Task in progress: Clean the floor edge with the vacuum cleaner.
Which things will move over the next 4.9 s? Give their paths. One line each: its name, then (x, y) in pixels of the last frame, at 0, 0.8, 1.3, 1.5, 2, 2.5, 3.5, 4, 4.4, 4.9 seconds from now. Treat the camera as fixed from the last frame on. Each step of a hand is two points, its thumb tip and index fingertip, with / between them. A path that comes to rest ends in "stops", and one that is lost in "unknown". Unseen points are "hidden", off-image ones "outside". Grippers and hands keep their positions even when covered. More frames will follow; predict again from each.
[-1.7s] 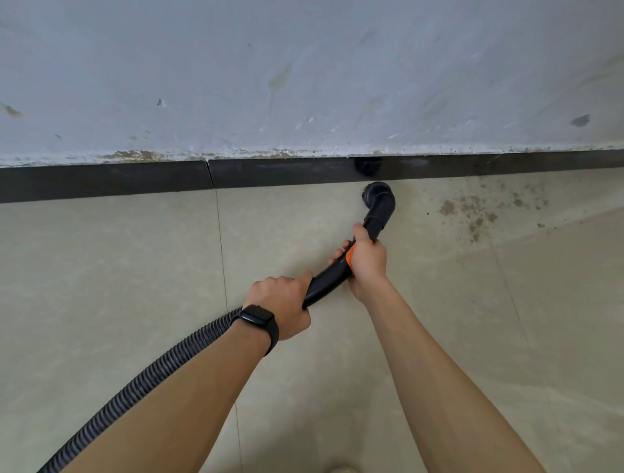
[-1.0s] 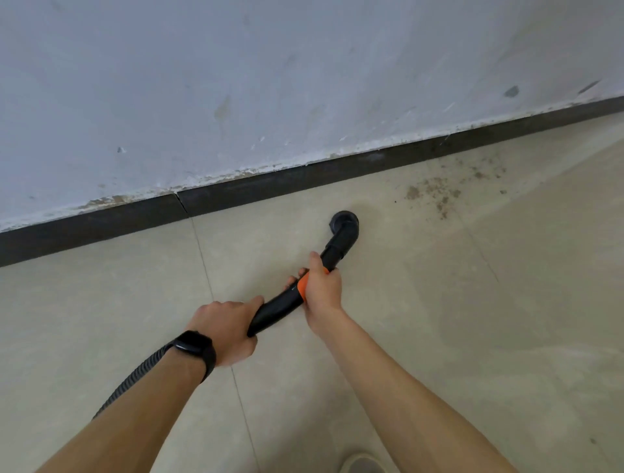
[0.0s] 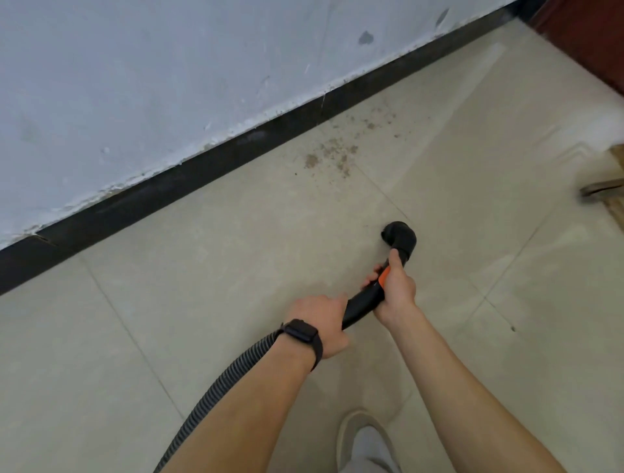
black vacuum hose with handle and brush nozzle: (364, 301) (322, 302) (336, 304) (310, 296) (315, 267) (277, 243) (242, 222) (224, 255) (311, 254) (311, 243)
left hand: (338, 322)/(340, 305) (302, 329)/(304, 312) (315, 327)/(317, 312) (290, 321)/(291, 307) (297, 291)/(295, 277) (260, 267)/(258, 253) (220, 246)/(223, 231) (202, 276)/(205, 263) (287, 272)/(291, 257) (291, 263)/(292, 249)
right hand: (385, 252)/(382, 265) (344, 246)/(342, 259) (360, 253)/(357, 264) (331, 241)/(328, 252) (322, 215)/(323, 227) (287, 193)/(288, 206) (252, 175)/(255, 187) (248, 204)/(246, 220) (335, 210)/(331, 223) (331, 198)/(329, 210)

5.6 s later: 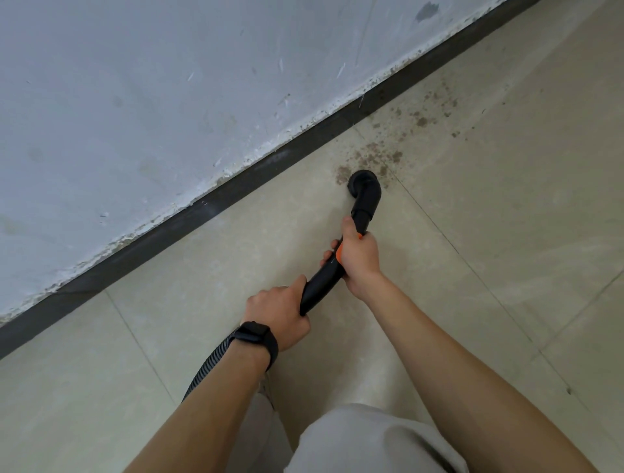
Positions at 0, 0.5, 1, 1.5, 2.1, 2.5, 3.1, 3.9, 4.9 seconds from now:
black vacuum hose with handle and brush nozzle: (324, 281) (319, 276) (309, 277) (302, 251) (255, 259) (268, 285) (338, 282) (325, 264) (244, 281)
left hand: (302, 308)/(303, 293) (298, 304)/(299, 289) (289, 307)/(290, 292) (283, 281)/(287, 265) (236, 280)/(232, 273) (241, 300)/(233, 296) (311, 316)/(302, 300) (307, 283)/(297, 275) (229, 306)/(223, 298)
right hand: (343, 219)/(342, 234) (335, 213)/(335, 228) (324, 213)/(323, 229) (319, 189)/(318, 205) (279, 200)/(279, 214) (304, 234)/(302, 245) (371, 227)/(364, 241) (345, 208)/(344, 222) (260, 218)/(265, 233)

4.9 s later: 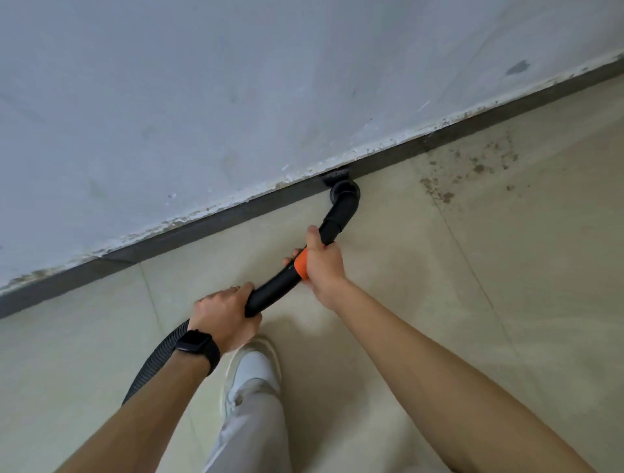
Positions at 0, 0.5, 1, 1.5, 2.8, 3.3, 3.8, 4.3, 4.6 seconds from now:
black vacuum hose with handle and brush nozzle: (277, 287) (343, 307) (403, 325) (404, 299) (381, 252) (354, 248) (316, 305) (390, 320) (397, 294)
left hand: (256, 308)/(252, 299) (317, 321)/(311, 308) (380, 339)/(373, 323) (380, 314)/(372, 301) (359, 269)/(352, 259) (331, 264)/(325, 256) (292, 320)/(288, 309) (364, 329)/(363, 317) (375, 308)/(369, 297)
right hand: (307, 229)/(307, 243) (392, 259)/(379, 272) (449, 279)/(439, 290) (438, 249)/(432, 263) (411, 199)/(405, 214) (387, 196)/(378, 209) (370, 258)/(361, 272) (455, 291)/(444, 302) (457, 254)/(444, 267)

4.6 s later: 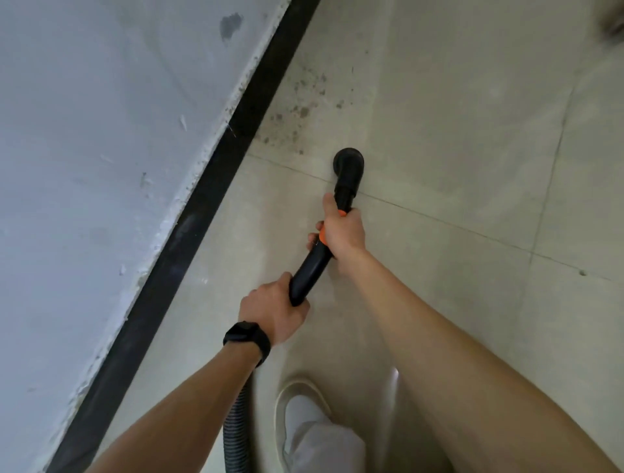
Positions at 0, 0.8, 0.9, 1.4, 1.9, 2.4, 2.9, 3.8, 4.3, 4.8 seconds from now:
black vacuum hose with handle and brush nozzle: (311, 269) (271, 243) (266, 244) (247, 265) (265, 245) (319, 223) (293, 219) (238, 267) (297, 244) (355, 213)
left hand: (304, 296)/(293, 292) (271, 274)/(261, 272) (267, 274)/(258, 273) (248, 296)/(238, 296) (262, 275)/(245, 274) (308, 250)/(296, 243) (287, 244)/(275, 240) (235, 293)/(225, 292) (291, 273)/(280, 267) (336, 236)/(328, 228)
right hand: (325, 196)/(329, 213) (257, 177)/(266, 190) (250, 178)/(259, 191) (236, 199)/(243, 209) (264, 181)/(265, 194) (316, 161)/(320, 174) (282, 160)/(288, 172) (232, 203)/(240, 214) (290, 181)/(294, 194) (365, 155)/(364, 167)

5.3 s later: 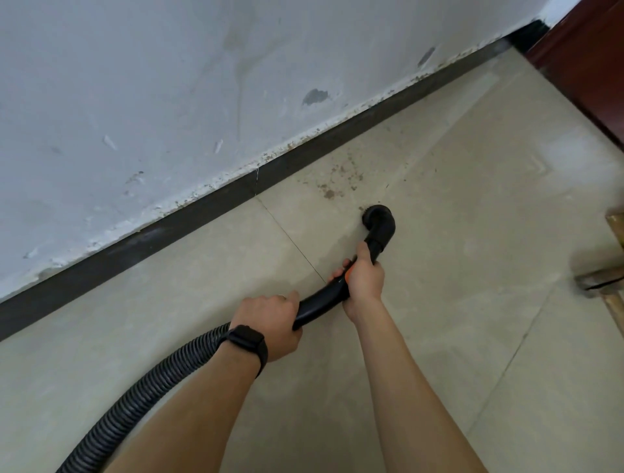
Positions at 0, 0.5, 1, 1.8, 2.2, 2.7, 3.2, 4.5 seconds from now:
black vacuum hose with handle and brush nozzle: (324, 300) (293, 288) (277, 273) (212, 299) (183, 331) (319, 358) (345, 334) (309, 268)
left hand: (300, 316)/(294, 301) (272, 307)/(263, 294) (257, 292)/(246, 283) (192, 327)/(182, 321) (166, 362)/(156, 353) (292, 376)/(289, 354) (320, 345)/(317, 328) (291, 287)/(284, 277)
right hand: (356, 246)/(353, 259) (323, 230)/(319, 242) (301, 213)/(300, 226) (247, 227)/(246, 241) (233, 252)/(232, 265) (381, 312)/(368, 325) (399, 289)/(389, 300) (336, 212)/(332, 223)

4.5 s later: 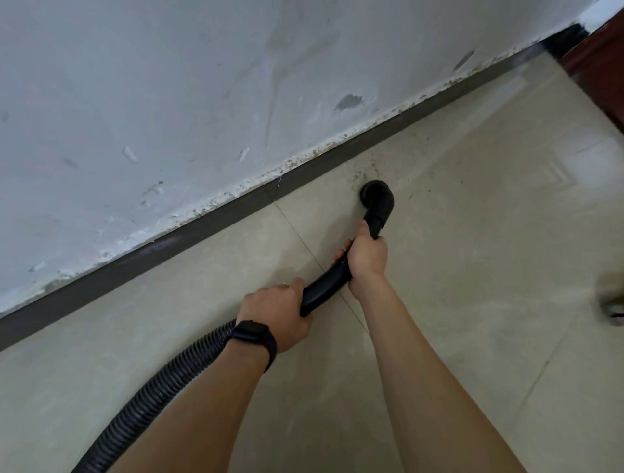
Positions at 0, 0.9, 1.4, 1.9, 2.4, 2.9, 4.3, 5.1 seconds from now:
black vacuum hose with handle and brush nozzle: (328, 284) (282, 283) (308, 339) (375, 324) (386, 290) (372, 278) (332, 248) (240, 309)
left hand: (309, 305)/(301, 293) (268, 308)/(260, 301) (285, 361)/(281, 346) (350, 341)/(347, 324) (364, 308)/(358, 295) (354, 298)/(346, 286) (315, 272)/(310, 264) (218, 345)/(215, 333)
right hand: (359, 225)/(354, 236) (315, 213)/(311, 228) (359, 277)/(350, 293) (415, 271)/(407, 283) (416, 238)/(409, 250) (400, 225)/(395, 235) (351, 184)/(348, 200) (281, 242)/(284, 253)

